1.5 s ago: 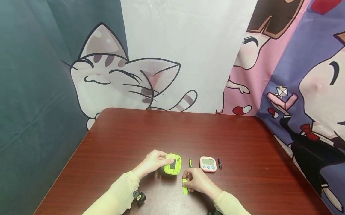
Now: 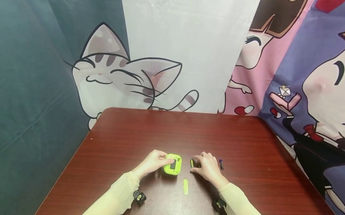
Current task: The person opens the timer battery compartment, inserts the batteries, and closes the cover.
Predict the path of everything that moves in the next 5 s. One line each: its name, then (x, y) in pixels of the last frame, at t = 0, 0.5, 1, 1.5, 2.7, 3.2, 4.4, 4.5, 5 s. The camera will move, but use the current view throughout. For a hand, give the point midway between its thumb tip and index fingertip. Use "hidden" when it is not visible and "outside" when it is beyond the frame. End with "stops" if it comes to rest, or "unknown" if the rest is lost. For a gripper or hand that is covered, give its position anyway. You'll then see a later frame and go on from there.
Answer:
green battery: (192, 164) (191, 164) (192, 164) (188, 163) (185, 165) (184, 163) (181, 169) stops
right hand: (192, 166) (190, 167) (191, 168) (187, 164) (182, 169) (183, 167) (180, 170) stops

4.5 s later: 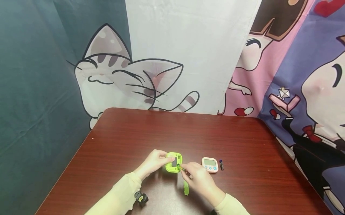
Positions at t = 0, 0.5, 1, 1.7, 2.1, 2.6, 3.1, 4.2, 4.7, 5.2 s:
lime green digital timer: (174, 162) (174, 163) (175, 164) (174, 164) (174, 164) (175, 165) (176, 168) stops

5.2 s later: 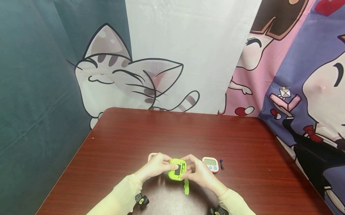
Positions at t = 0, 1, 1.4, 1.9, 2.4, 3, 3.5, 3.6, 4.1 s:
lime green battery cover: (187, 187) (187, 187) (187, 187) (186, 186) (187, 183) (187, 181) (185, 175) (185, 172) (185, 165)
right hand: (180, 170) (181, 173) (181, 181) (181, 186) (184, 188) (184, 183) (183, 171) (184, 168) (185, 162)

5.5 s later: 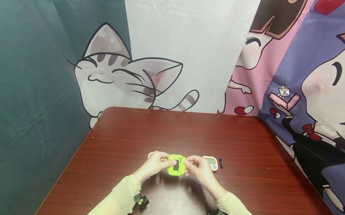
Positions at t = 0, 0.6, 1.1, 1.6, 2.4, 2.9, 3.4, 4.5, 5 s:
left hand: (174, 162) (174, 163) (174, 162) (175, 164) (175, 162) (178, 160) (180, 163) (180, 166) (181, 167)

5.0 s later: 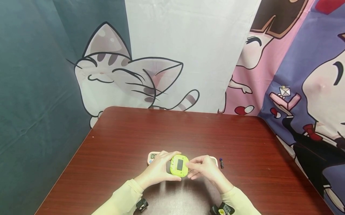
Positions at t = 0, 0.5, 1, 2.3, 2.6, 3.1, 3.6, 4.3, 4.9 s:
lime green digital timer: (180, 166) (180, 166) (179, 167) (179, 168) (179, 165) (179, 164) (176, 165) (177, 173) (178, 179)
left hand: (181, 167) (181, 168) (181, 170) (181, 170) (181, 166) (180, 165) (178, 165) (179, 171) (180, 175)
right hand: (186, 166) (186, 168) (185, 168) (184, 169) (183, 166) (183, 165) (181, 166) (175, 175) (174, 180)

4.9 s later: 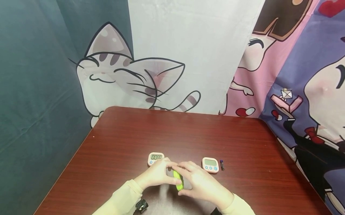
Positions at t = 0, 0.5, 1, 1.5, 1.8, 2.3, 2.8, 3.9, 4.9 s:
lime green digital timer: (178, 180) (179, 179) (179, 177) (182, 170) (182, 168) (183, 167) (183, 168) (185, 161) (185, 162)
left hand: (181, 176) (182, 177) (181, 175) (180, 173) (180, 171) (180, 171) (181, 172) (182, 166) (182, 166)
right hand: (175, 182) (176, 182) (176, 179) (181, 173) (182, 170) (184, 170) (186, 171) (189, 164) (190, 164)

